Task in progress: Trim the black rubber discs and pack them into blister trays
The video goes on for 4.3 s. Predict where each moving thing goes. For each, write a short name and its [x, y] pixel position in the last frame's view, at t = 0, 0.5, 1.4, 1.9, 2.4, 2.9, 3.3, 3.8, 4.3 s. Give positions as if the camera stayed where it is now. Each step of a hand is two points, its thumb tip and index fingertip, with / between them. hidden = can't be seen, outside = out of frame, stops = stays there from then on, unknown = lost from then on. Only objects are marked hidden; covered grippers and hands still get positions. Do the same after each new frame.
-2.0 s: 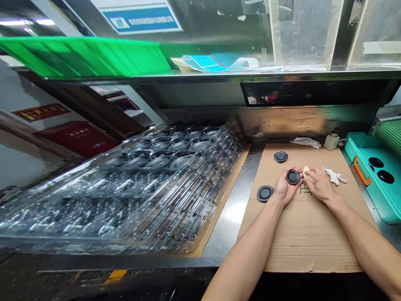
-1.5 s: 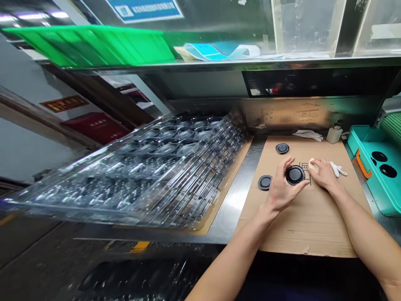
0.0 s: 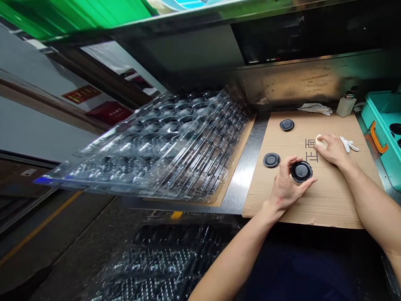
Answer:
black rubber disc: [301, 171] [299, 172] [268, 158] [275, 157] [269, 156] stops
black rubber disc: hidden hidden hidden hidden outside [346, 130] [300, 142] [304, 143] [308, 145]
cream half-round sponge: [320, 140] [319, 139] [319, 140] [319, 143] [307, 147] [314, 141] [321, 136] [309, 137] [316, 137]
left hand: [315, 179]/[296, 157] [312, 174]/[303, 160] [272, 166]/[274, 145] [276, 163]/[280, 152] [323, 131]/[322, 120] outside [294, 136]/[303, 131] [303, 136]/[308, 133] [303, 136]/[308, 132]
right hand: [316, 145]/[317, 140] [316, 145]/[317, 140] [315, 146]/[317, 142] [314, 146]/[314, 142] [304, 153]/[305, 149] [308, 152]/[306, 143] [318, 141]/[317, 136] [306, 145]/[305, 141] [315, 141]/[315, 135]

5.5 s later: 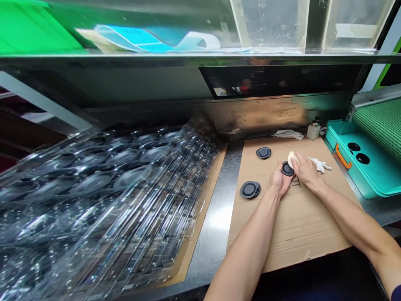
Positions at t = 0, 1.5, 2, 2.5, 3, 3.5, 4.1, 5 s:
black rubber disc: [288, 169] [279, 167] [287, 166] [287, 168] [283, 169] [280, 165] [290, 175] [289, 174]
cream half-round sponge: [292, 159] [298, 165] [299, 166] stops
small white rag: [321, 165] [321, 165] [288, 164] [290, 163] [286, 177] [302, 154] [294, 167] [295, 167]
left hand: [281, 162]/[290, 158] [272, 163]/[281, 157] [278, 161]/[287, 156] [280, 161]/[287, 158] [277, 162]/[285, 160] [274, 158]/[287, 158] [286, 158]/[297, 171] [286, 158]/[296, 171]
right hand: [291, 163]/[292, 157] [301, 159]/[301, 161] [290, 167]/[288, 165] [293, 166]/[291, 167] [287, 178]/[286, 180] [304, 155]/[302, 156] [293, 167]/[291, 169] [295, 167]/[293, 169]

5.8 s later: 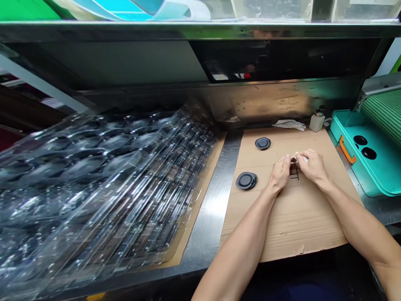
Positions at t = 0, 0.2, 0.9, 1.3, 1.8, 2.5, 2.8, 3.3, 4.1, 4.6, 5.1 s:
black rubber disc: [293, 163] [284, 160] [283, 156] [279, 158] [278, 157] [290, 162] [293, 162] [283, 157] [289, 157] [290, 173] [264, 142]
cream half-round sponge: [302, 161] [302, 161] [280, 161] [298, 152] [301, 159] [301, 159] [301, 159] [301, 159] [299, 155] [298, 155] [296, 157]
small white rag: [296, 156] [309, 155] [324, 169] [324, 169] [319, 167] [294, 154] [300, 154] [330, 146] [326, 163] stops
left hand: [291, 154]/[299, 160] [273, 149]/[289, 153] [275, 152]/[286, 150] [272, 153]/[281, 149] [270, 154]/[279, 147] [285, 156]/[295, 151] [289, 155]/[296, 154] [278, 148]/[285, 151] [298, 160]/[282, 143] [298, 180]/[293, 169] [265, 152]/[266, 136]
right hand: [298, 155]/[295, 158] [306, 153]/[304, 156] [281, 168]/[277, 161] [294, 160]/[293, 158] [313, 158]/[315, 159] [293, 156]/[289, 157] [301, 152]/[297, 154] [315, 151]/[314, 148] [297, 161]/[298, 156] [297, 163]/[298, 158] [296, 164]/[296, 159]

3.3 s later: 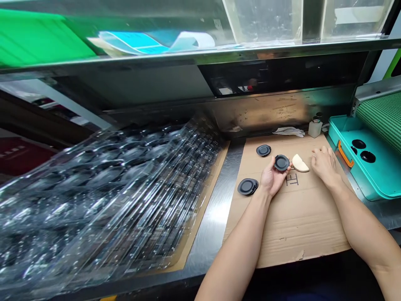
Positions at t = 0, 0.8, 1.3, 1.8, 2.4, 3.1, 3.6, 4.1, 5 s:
black rubber disc: [282, 163] [286, 163] [289, 179] [265, 150] [263, 150] [286, 186] [295, 234] [303, 274] [300, 258]
stack of black rubber discs: [264, 150] [264, 150] [264, 150] [265, 152] [263, 152] [290, 188] [299, 238] [306, 279] [300, 263]
small white rag: [326, 150] [323, 167] stops
left hand: [276, 155]/[284, 157] [296, 166]/[280, 149] [297, 185]/[292, 174] [266, 158]/[267, 143] [265, 158]/[261, 146] [291, 207]/[292, 189] outside/[306, 275] [309, 273]/[304, 255] [309, 254]/[306, 247]
right hand: [313, 156]/[312, 153] [296, 166]/[297, 162] [296, 168]/[297, 164] [295, 169]/[296, 165] [295, 170]/[295, 166] [295, 170]/[294, 166] [372, 258]/[362, 253] [395, 224]/[400, 224] outside

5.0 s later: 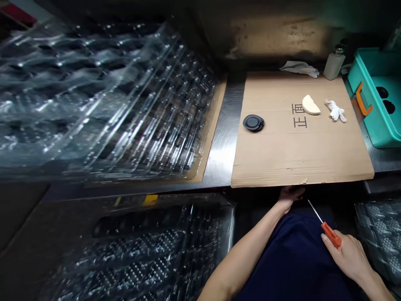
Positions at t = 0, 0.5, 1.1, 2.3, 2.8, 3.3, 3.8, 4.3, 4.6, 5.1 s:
black rubber disc: [297, 192] [299, 194] [297, 193] [302, 211] [268, 225] outside outside outside [24, 60] [65, 59]
stack of black rubber discs: [297, 194] [298, 196] [297, 193] [303, 212] [265, 231] outside outside outside [26, 65] hidden
left hand: [305, 190]/[302, 186] [296, 182]/[300, 186] [309, 194]/[306, 189] [302, 205]/[304, 197] [269, 262]/[284, 210] outside outside [30, 71]/[1, 47] [77, 85]/[51, 57] [110, 80]/[85, 43]

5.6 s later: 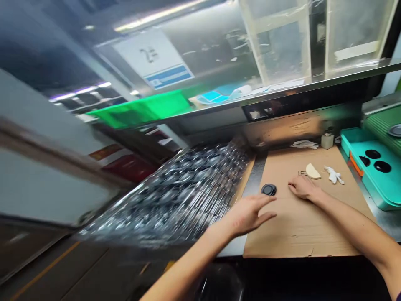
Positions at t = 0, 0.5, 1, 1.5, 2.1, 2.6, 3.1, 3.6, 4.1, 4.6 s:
black rubber disc: [395, 130] [395, 130] [335, 158] [302, 173] [304, 173] [300, 172] [304, 174] [305, 172] [303, 174] [302, 177]
cream half-round sponge: [313, 171] [309, 174] [304, 176] [300, 178] [308, 166] [306, 173] [308, 175] [307, 165] [306, 171] [304, 171]
left hand: [276, 215]/[279, 200] [382, 142]/[381, 132] [342, 147]/[331, 152] [295, 167]/[304, 167] [298, 166]/[303, 166] [295, 165]/[303, 164] [299, 166]/[306, 167] stops
right hand: [293, 183]/[293, 186] [309, 176]/[308, 171] unknown

